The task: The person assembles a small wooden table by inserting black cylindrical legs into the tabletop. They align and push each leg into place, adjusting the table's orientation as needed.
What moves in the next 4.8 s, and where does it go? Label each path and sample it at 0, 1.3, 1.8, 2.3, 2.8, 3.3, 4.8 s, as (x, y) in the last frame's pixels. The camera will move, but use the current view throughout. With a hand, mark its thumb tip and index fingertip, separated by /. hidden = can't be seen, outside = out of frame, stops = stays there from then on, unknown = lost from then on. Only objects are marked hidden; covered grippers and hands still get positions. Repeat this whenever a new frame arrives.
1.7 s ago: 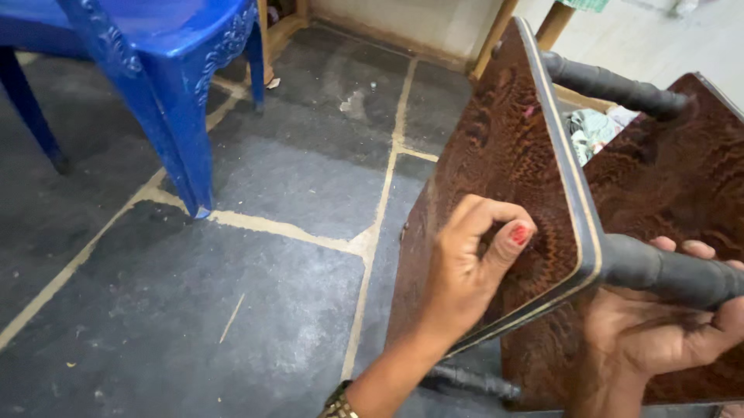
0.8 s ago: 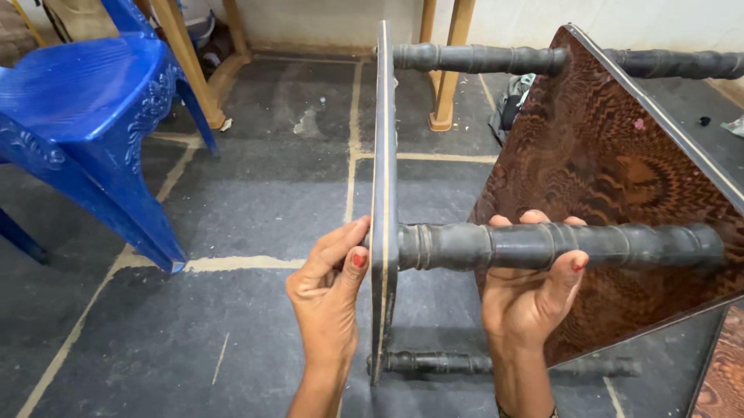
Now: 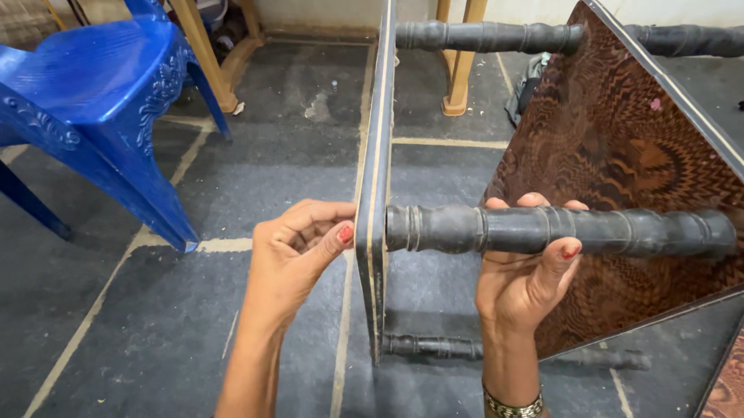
small two-tier wooden table: (541, 174) (480, 184) (489, 185) (507, 169) (543, 174) (526, 169) (523, 156)
black turned leg: (558, 230) (536, 226) (545, 224) (554, 225) (541, 240) (535, 240) (530, 232)
left hand: (349, 229)/(354, 215) (359, 213)/(365, 219) (367, 237)/(365, 207) (398, 273)/(341, 206) (366, 288)/(358, 267) (362, 288)/(347, 246) (376, 267)/(341, 221)
right hand: (574, 251)/(569, 211) (579, 246)/(568, 219) (584, 247)/(568, 223) (558, 260)/(549, 210) (592, 271)/(591, 207) (610, 269)/(610, 218) (646, 217)/(614, 233)

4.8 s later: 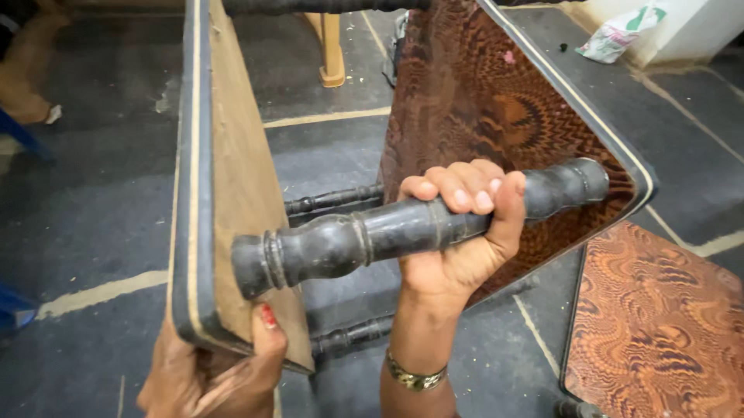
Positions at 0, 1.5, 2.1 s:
small two-tier wooden table: (401, 145) (373, 188) (391, 186)
left hand: (265, 306)/(204, 264) (237, 285)/(174, 278) (210, 293)/(139, 272)
right hand: (523, 189)/(499, 209) (548, 252)/(605, 249) (529, 251)/(604, 235)

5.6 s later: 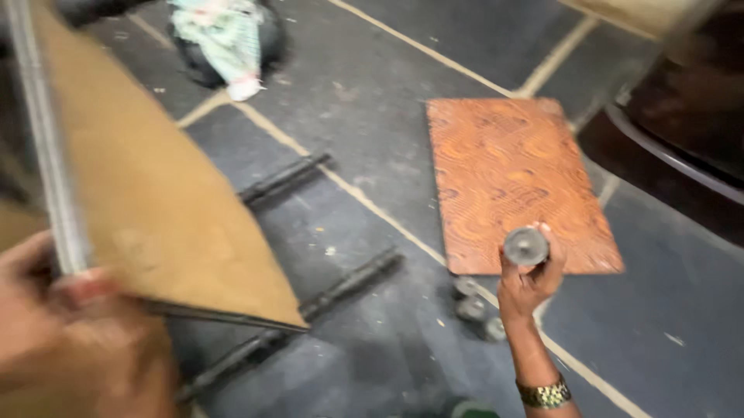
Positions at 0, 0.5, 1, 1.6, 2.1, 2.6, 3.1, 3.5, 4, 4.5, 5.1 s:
black turned leg with bolt: (525, 247) (381, 239) (368, 200) (342, 204) (349, 204) (349, 208) (341, 201) (330, 222) (354, 243) (294, 231) (330, 196)
black turned leg: (196, 258) (196, 258) outside outside (36, 360) outside outside outside outside (46, 354) (62, 340)
right hand: (505, 246)/(541, 232) (353, 268)/(350, 228) (316, 230)/(275, 219) (289, 243)/(270, 208) (305, 228)/(292, 199) (299, 245)/(270, 211) (298, 232)/(247, 222) (265, 257)/(235, 236) (293, 310)/(261, 219) (268, 261)/(264, 236) (304, 235)/(303, 195)

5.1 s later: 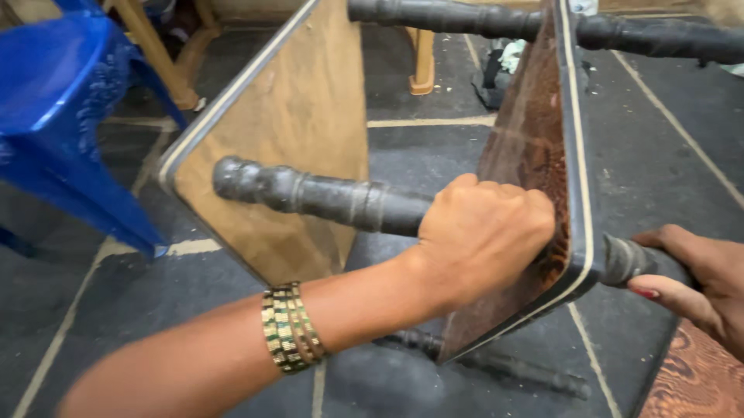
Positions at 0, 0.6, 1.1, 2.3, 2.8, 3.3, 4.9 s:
small two-tier wooden table: (442, 157) (450, 158) (457, 166) (461, 204) (455, 175) (451, 178) (458, 182)
black turned leg with bolt: (686, 274) (695, 274) (701, 285) outside (679, 264) (688, 267) outside
black turned leg: (378, 207) (390, 202) (396, 201) (372, 211) (410, 208) (404, 206) (373, 207)
left hand: (522, 218)/(515, 225) (513, 279)/(518, 219) (483, 229)/(478, 212) (452, 257)/(452, 233) (500, 283)/(518, 193) (342, 210)/(342, 191) (503, 220)/(508, 221)
right hand: (628, 284)/(637, 252) (627, 285)/(643, 265) (625, 291)/(654, 268) (648, 262)/(667, 242) (645, 293)/(649, 242) (641, 290)/(645, 245) (634, 266)/(656, 249)

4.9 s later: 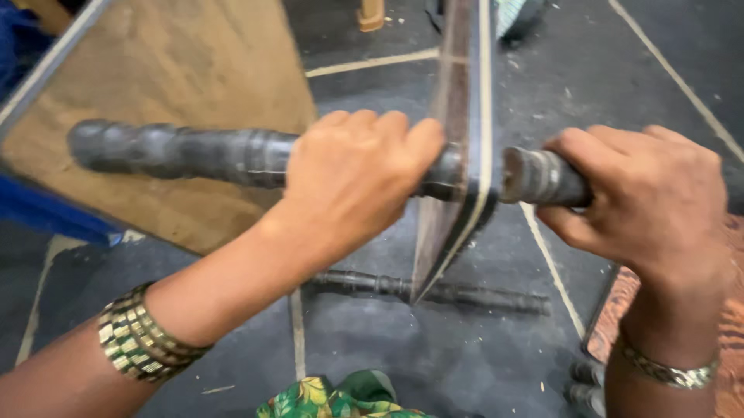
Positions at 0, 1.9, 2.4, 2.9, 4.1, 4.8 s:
small two-tier wooden table: (349, 116) (367, 104) (350, 107) (403, 111) (319, 152) (303, 139)
black turned leg with bolt: (639, 186) hidden (630, 154) (692, 123) hidden (613, 166)
black turned leg: (265, 158) (309, 160) (309, 160) (309, 160) (407, 191) (383, 199)
left hand: (405, 153)/(406, 154) (103, 137)/(101, 119) (109, 202)/(121, 185) (202, 262)/(162, 217) (199, 255)/(200, 220) (197, 258)/(190, 221)

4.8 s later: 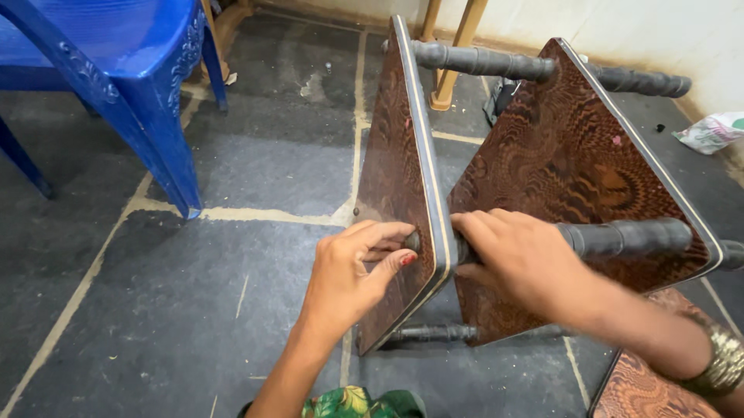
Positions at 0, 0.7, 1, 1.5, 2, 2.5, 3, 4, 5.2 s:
small two-tier wooden table: (511, 192) (512, 193) (514, 190) (511, 188) (516, 191) (511, 191) (514, 178) (509, 188) (567, 177)
small dark screw knob: (412, 240) (407, 240) (407, 236) (408, 241) (412, 245) (405, 244) (398, 239) (400, 240) (325, 308)
left hand: (410, 256)/(409, 229) (408, 254)/(404, 232) (407, 243)/(401, 234) (406, 244)/(397, 230) (411, 262)/(405, 236) (412, 255)/(399, 238) (405, 250)/(395, 237) (408, 249)/(397, 230) (321, 267)/(339, 280)
right hand: (457, 273)/(453, 225) (463, 267)/(466, 230) (452, 272)/(451, 232) (460, 281)/(451, 223) (468, 275)/(461, 222) (467, 273)/(463, 224) (460, 275)/(463, 222) (475, 262)/(476, 212) (477, 263)/(473, 216)

